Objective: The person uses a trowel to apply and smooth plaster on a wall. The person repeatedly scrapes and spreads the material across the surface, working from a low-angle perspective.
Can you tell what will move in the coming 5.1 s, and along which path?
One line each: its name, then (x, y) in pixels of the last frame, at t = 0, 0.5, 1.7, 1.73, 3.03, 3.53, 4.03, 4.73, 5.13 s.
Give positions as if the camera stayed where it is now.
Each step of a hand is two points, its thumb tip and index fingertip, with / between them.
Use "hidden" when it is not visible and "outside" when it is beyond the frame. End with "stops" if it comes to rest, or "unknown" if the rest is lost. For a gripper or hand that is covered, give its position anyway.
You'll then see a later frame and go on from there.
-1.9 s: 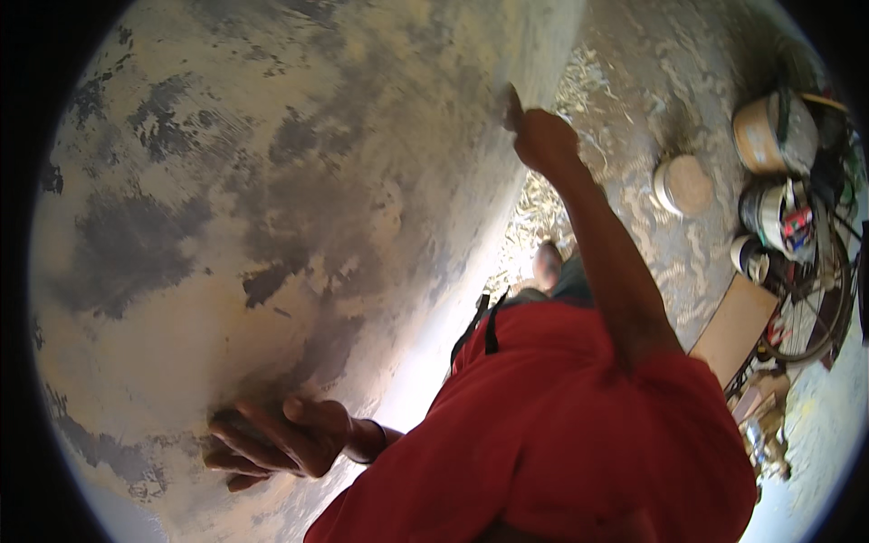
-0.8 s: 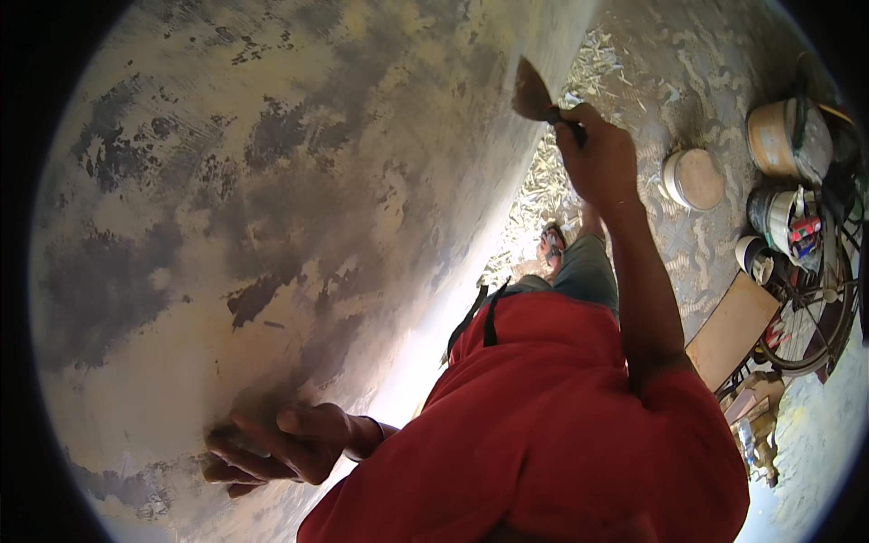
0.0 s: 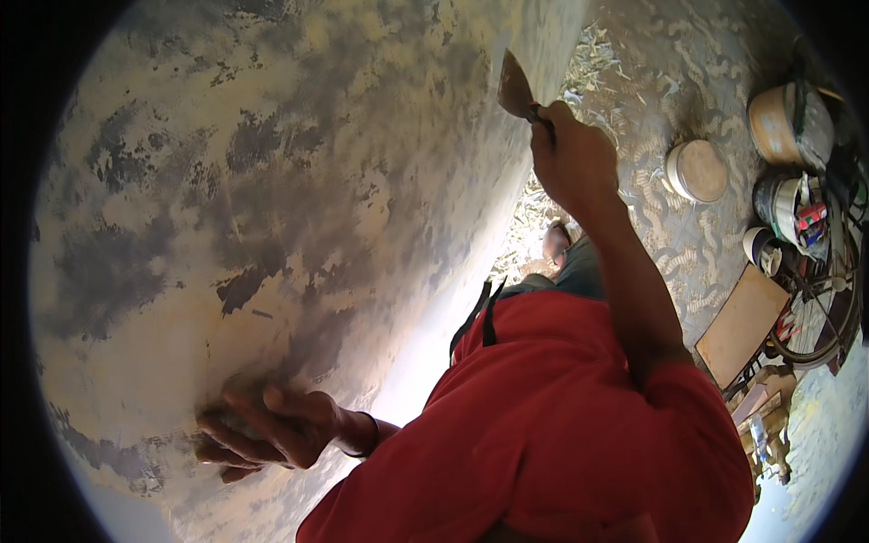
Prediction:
metal putty knife with black handle: (525, 105) (515, 103) (544, 78) (540, 76) (520, 76) (544, 72) (541, 61) (540, 74) (532, 81)
right hand: (537, 128)/(542, 118) (529, 124)/(534, 112) (553, 83)/(556, 83) (552, 83)/(554, 83) (540, 84)/(542, 86) (564, 78)/(564, 81) (561, 76)/(565, 76) (557, 75)/(560, 78) (542, 82)/(548, 87)

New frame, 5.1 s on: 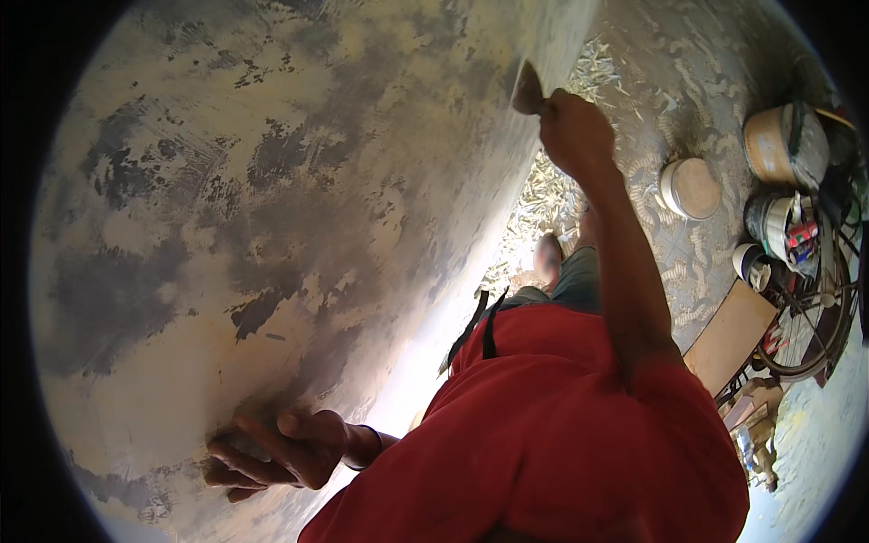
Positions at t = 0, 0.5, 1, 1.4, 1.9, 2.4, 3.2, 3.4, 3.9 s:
metal putty knife with black handle: (536, 100) (550, 126) (546, 124) (528, 120) (531, 107) (544, 88) (534, 98) (557, 94) (567, 102)
right hand: (546, 102)/(551, 107) (564, 153)/(567, 138) (553, 156)/(559, 140) (540, 145)/(546, 128) (541, 137)/(545, 124) (553, 105)/(557, 97) (549, 122)/(554, 111) (565, 124)/(571, 112) (580, 128)/(583, 115)

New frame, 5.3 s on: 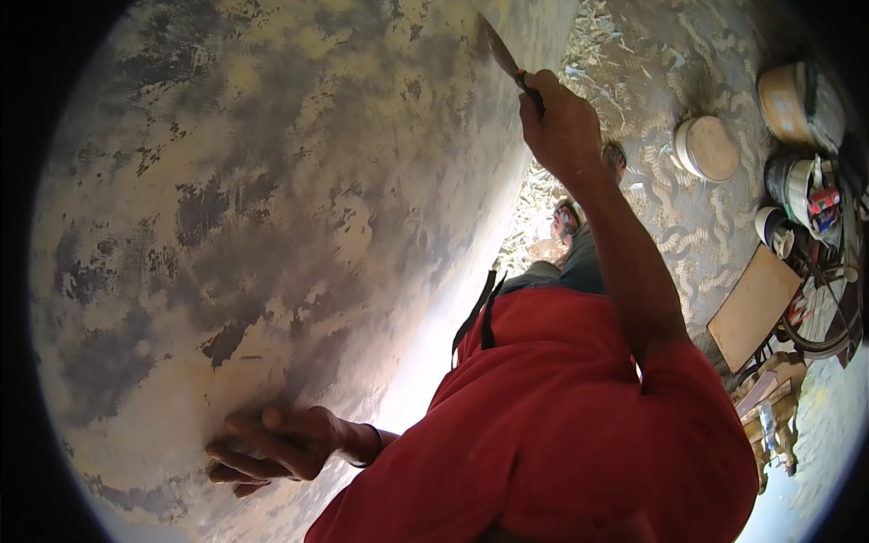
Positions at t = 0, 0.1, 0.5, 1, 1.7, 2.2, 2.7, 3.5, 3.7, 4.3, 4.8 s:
metal putty knife with black handle: (515, 72) (526, 73) (527, 73) (539, 73) (530, 70) (542, 76) (536, 76) (544, 72) (527, 70) (539, 70) (520, 65)
right hand: (531, 97)/(536, 86) (540, 96)/(546, 87) (539, 97)/(545, 86) (549, 98)/(553, 87) (543, 92)/(548, 83) (550, 97)/(554, 86) (545, 97)/(548, 82) (548, 95)/(553, 81) (542, 90)/(547, 78) (547, 89)/(554, 79) (539, 87)/(546, 79)

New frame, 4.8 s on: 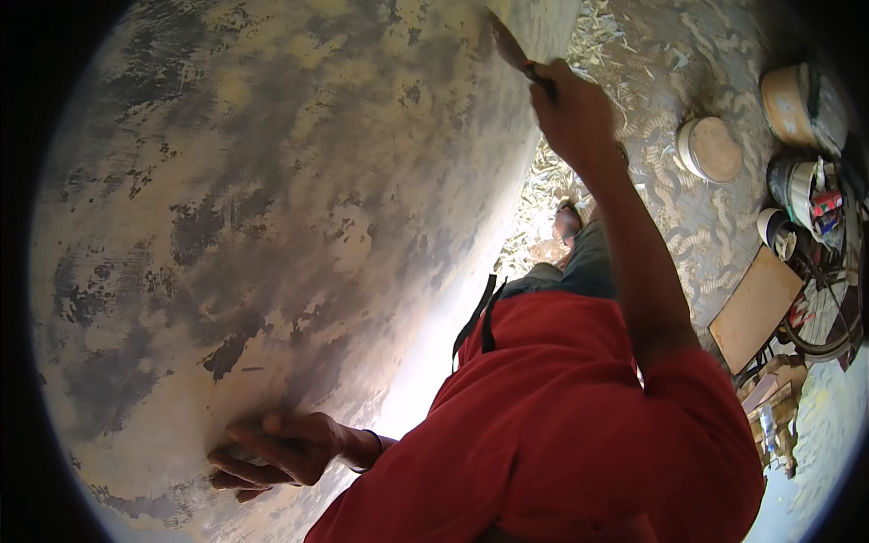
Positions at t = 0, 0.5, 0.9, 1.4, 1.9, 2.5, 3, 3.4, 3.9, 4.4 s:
metal putty knife with black handle: (523, 64) (524, 70) (523, 62) (530, 47) (543, 48) (526, 44) (529, 60) (528, 59) (542, 57) (555, 38)
right hand: (543, 87)/(550, 78) (540, 89)/(543, 82) (539, 90)/(543, 77) (544, 71)/(549, 62) (557, 66)/(562, 60) (536, 61)/(542, 52) (542, 75)/(547, 66) (543, 81)/(547, 72) (556, 83)/(562, 72) (567, 51)/(574, 41)

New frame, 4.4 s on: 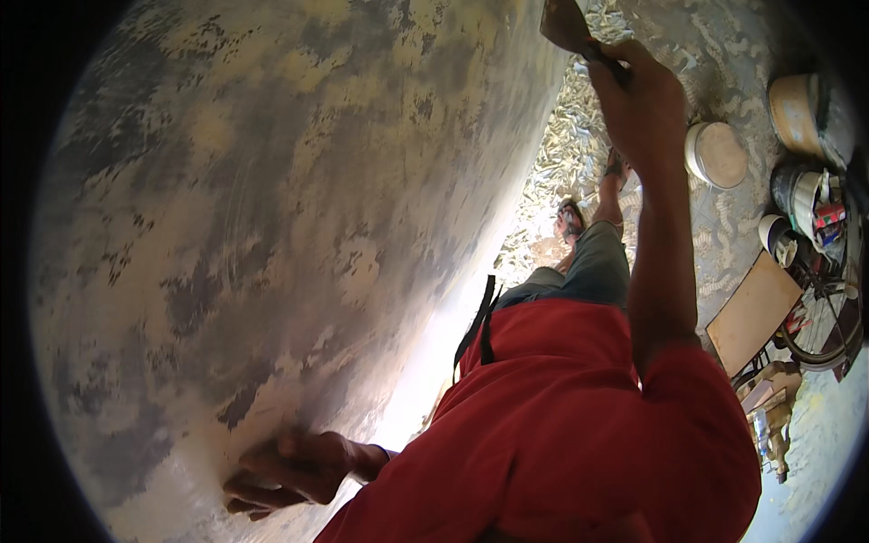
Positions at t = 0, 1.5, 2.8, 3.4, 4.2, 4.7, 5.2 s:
metal putty knife with black handle: (584, 45) (554, 46) (552, 65) (575, 67) (565, 35) (559, 103) (560, 67)
right hand: (596, 60)/(603, 49) (570, 60)/(575, 58) (566, 80)/(570, 71) (599, 94)/(597, 86) (563, 64)/(570, 63) (560, 127)/(568, 132) (558, 96)/(571, 101)

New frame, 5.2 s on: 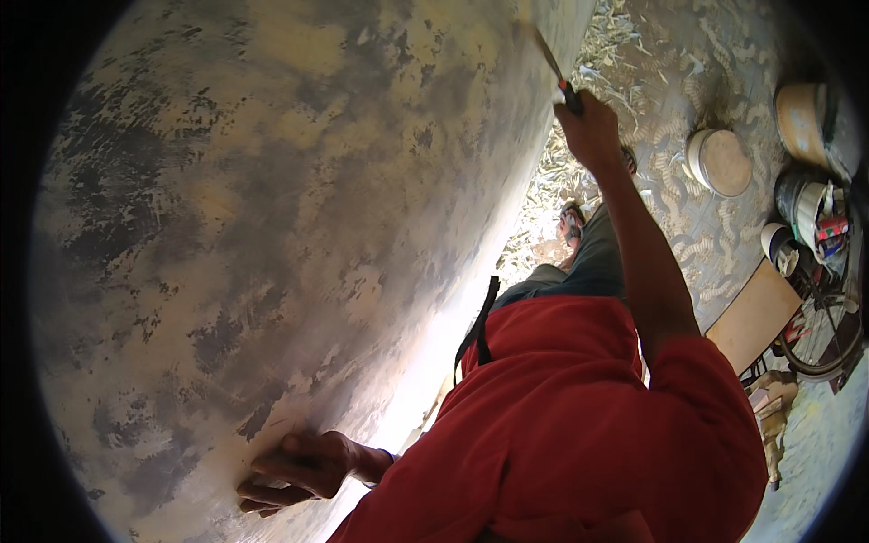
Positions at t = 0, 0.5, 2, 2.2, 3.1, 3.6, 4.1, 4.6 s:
metal putty knife with black handle: (561, 79) (567, 93) (572, 98) (565, 89) (561, 78) (571, 74) (551, 74) (574, 64)
right hand: (559, 109)/(572, 114) (567, 124)/(583, 130) (586, 115)/(575, 123) (579, 99)/(571, 109) (577, 91)/(564, 90) (583, 95)/(578, 100) (577, 95)/(576, 85) (593, 82)/(592, 89)

